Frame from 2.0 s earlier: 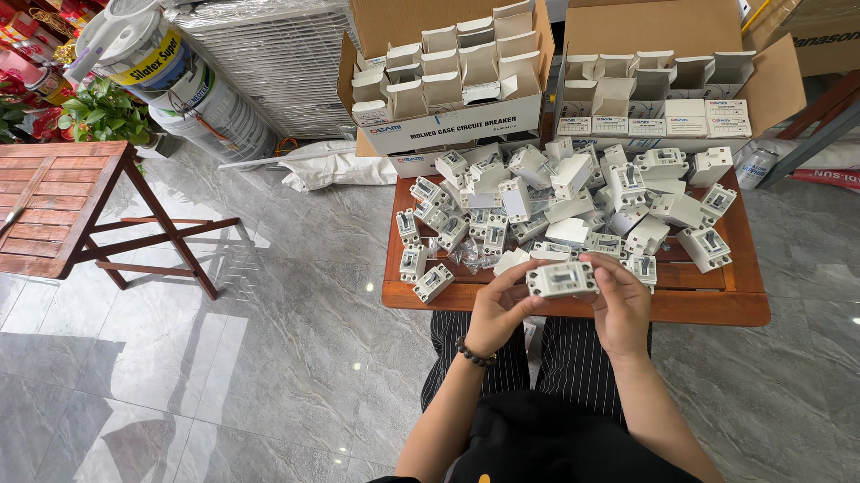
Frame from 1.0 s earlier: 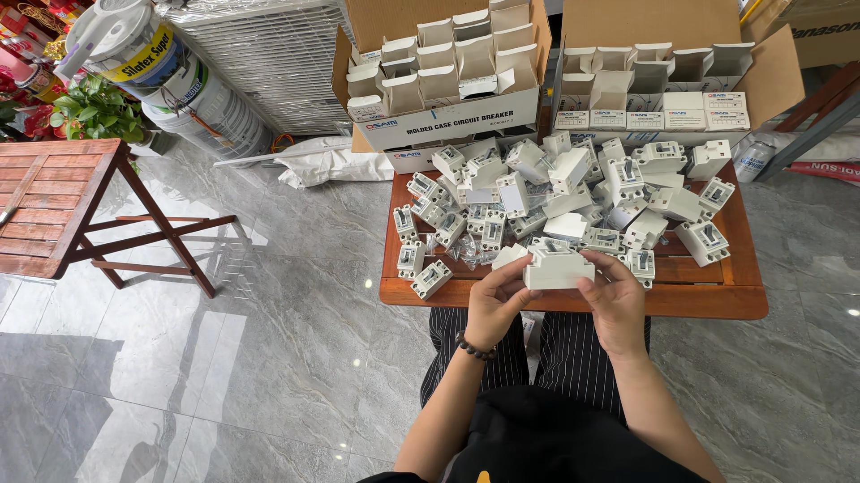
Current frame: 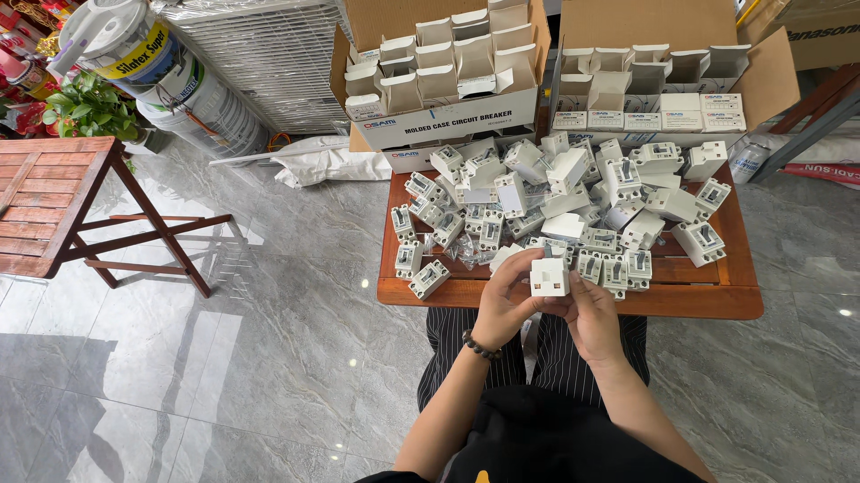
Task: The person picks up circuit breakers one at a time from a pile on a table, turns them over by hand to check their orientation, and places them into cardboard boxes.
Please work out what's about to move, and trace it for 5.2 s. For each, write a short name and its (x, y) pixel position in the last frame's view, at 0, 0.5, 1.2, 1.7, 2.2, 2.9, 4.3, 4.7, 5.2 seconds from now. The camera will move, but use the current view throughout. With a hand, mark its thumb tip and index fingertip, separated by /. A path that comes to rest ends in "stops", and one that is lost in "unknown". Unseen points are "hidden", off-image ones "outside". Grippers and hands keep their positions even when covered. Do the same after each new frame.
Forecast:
white circuit breaker: (548, 276) (543, 273) (546, 274) (553, 270) (558, 273) (559, 284) stops
left hand: (553, 296)/(539, 253) (541, 286)/(530, 249) (538, 290)/(523, 249) (545, 293)/(529, 241) (529, 282)/(535, 250) (551, 300)/(556, 286) (554, 306)/(547, 265) (553, 303)/(553, 273) (549, 300)/(545, 270)
right hand: (575, 274)/(553, 276) (587, 289)/(564, 245) (590, 270)/(548, 273) (586, 272)/(567, 261) (598, 267)/(567, 265) (583, 268)/(562, 267) (567, 299)/(562, 260) (567, 284)/(562, 272) (547, 303)/(563, 260)

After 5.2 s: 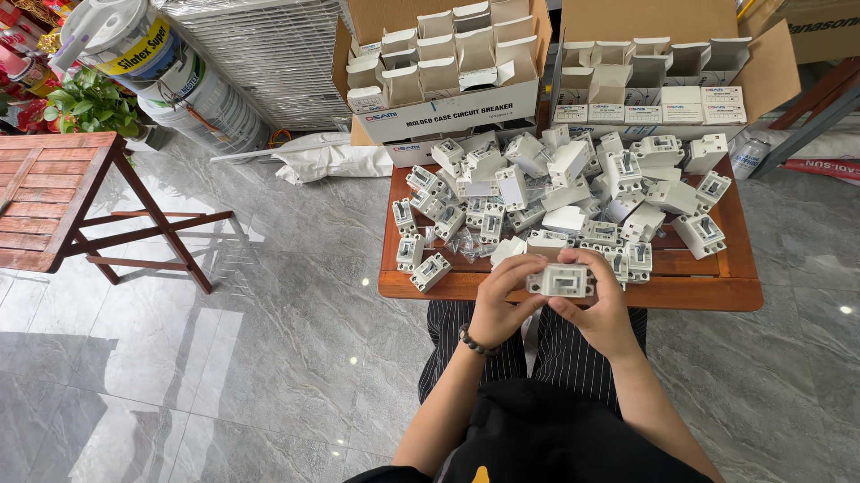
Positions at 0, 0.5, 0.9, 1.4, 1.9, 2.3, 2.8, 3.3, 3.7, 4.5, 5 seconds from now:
white circuit breaker: (560, 280) (551, 264) (546, 263) (551, 263) (559, 269) (532, 243) (535, 253) (536, 248) (538, 248) stops
left hand: (550, 294)/(546, 264) (545, 289)/(523, 264) (555, 288)/(518, 281) (570, 302)/(537, 294) (544, 280)/(539, 235) (522, 256)/(508, 236) (529, 266)/(514, 244) (527, 259)/(529, 230) (532, 257)/(538, 239) (528, 259)/(532, 246) (530, 263)/(533, 261)
right hand: (548, 297)/(564, 255) (561, 279)/(582, 243) (564, 271)/(571, 235) (562, 275)/(562, 252) (584, 271)/(563, 251) (568, 260)/(574, 259) (564, 262)/(558, 252) (553, 261)/(552, 231) (552, 265)/(552, 230) (550, 266)/(549, 232) (547, 265)/(542, 259)

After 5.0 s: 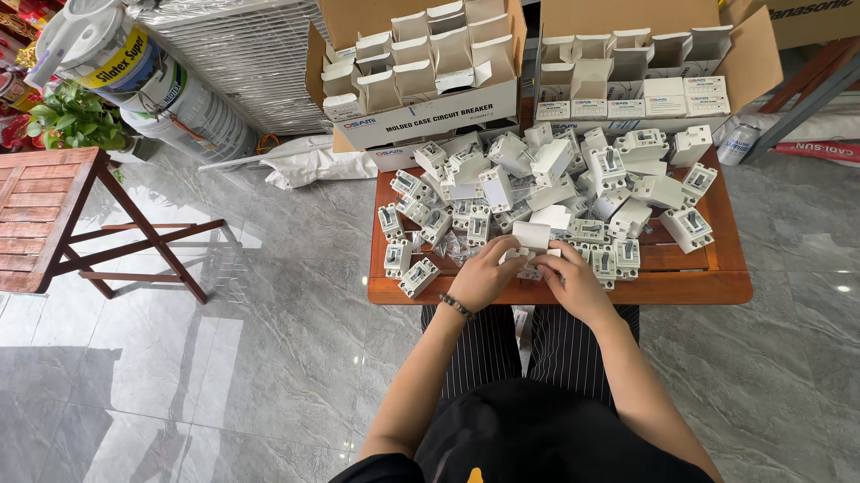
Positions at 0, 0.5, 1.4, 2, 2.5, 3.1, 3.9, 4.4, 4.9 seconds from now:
small clear bag of screws: hidden hidden (513, 258) (541, 269) (530, 267) (544, 268) (545, 266) (534, 266) (538, 268)
left hand: (519, 265)/(522, 262) (488, 250)/(493, 248) (496, 252)/(489, 249) (539, 275)/(535, 269) (522, 266)/(515, 272) (538, 277)/(530, 252) (540, 281)/(537, 266) (527, 269)/(525, 263) (532, 273)/(532, 261)
right hand: (536, 266)/(531, 259) (532, 270)/(531, 261) (529, 272)/(527, 258) (542, 271)/(546, 268) (533, 280)/(537, 257) (564, 265)/(563, 260) (537, 285)/(550, 249) (565, 267)/(574, 253) (540, 277)/(544, 262)

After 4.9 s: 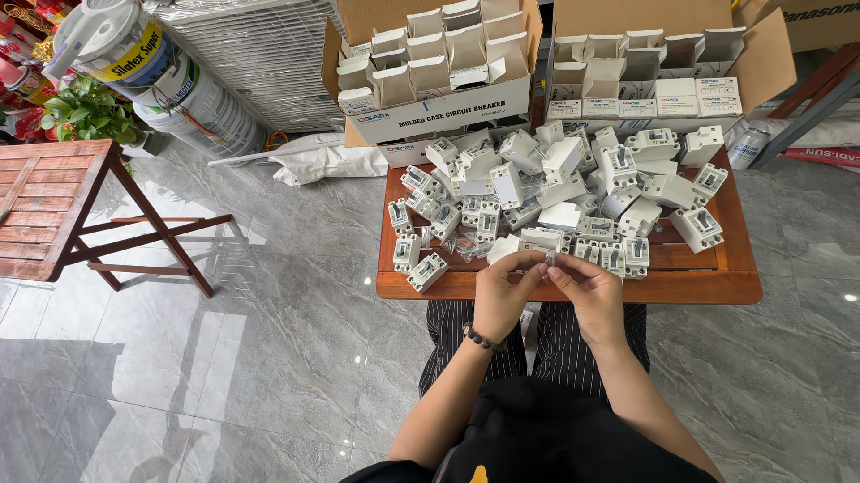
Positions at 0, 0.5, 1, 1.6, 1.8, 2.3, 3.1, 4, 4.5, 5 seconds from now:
small white cardboard box: (540, 243) (540, 243) (540, 243) (542, 246) (543, 246) (535, 250) (538, 257) (540, 264) (555, 246) (659, 52)
left hand: (541, 266)/(542, 255) (546, 270)/(543, 257) (531, 251)/(531, 243) (547, 260)/(545, 262) (550, 264)/(543, 270) (518, 251)/(511, 232) (521, 262)/(534, 251) (528, 263)/(534, 256) (503, 269)/(515, 264) (496, 268)/(507, 264)
right hand: (549, 271)/(554, 256) (554, 269)/(557, 260) (558, 256)/(566, 244) (559, 261)/(568, 248) (554, 262)/(564, 249) (553, 259)/(555, 248) (550, 264)/(549, 254) (541, 273)/(544, 265) (552, 264)/(547, 240) (657, 65)/(656, 26)

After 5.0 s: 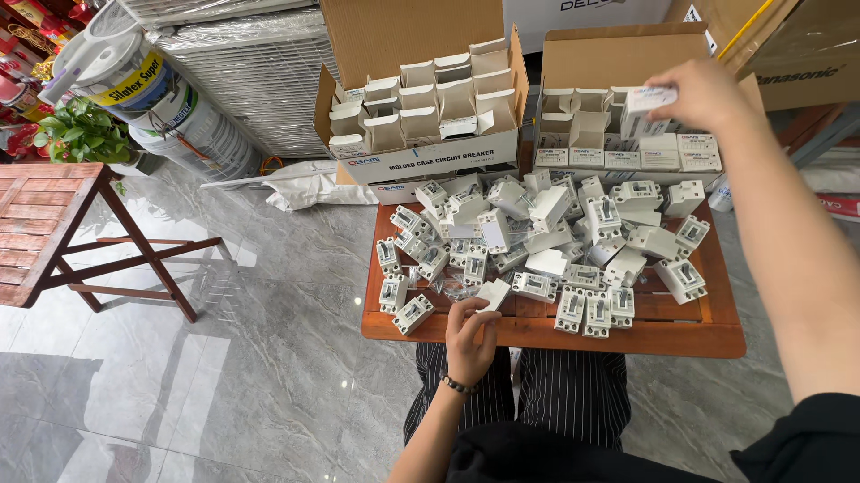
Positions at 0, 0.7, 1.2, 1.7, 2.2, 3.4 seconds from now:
small white cardboard box: (648, 111) (622, 128) (625, 129) (613, 155) hidden (621, 163)
small white cardboard box: (589, 130) (589, 130) (589, 130) (589, 130) (589, 130) (533, 317)
left hand: (487, 318)/(499, 315) (486, 325)/(496, 321) (479, 325)/(491, 323) (483, 327)/(494, 325) (487, 326)/(499, 324) (517, 337)/(513, 306)
right hand: (646, 123)/(645, 86) (618, 131)/(625, 102) (631, 126)/(638, 100) (620, 153)/(621, 158) (575, 140)/(604, 154) (548, 328)/(557, 322)

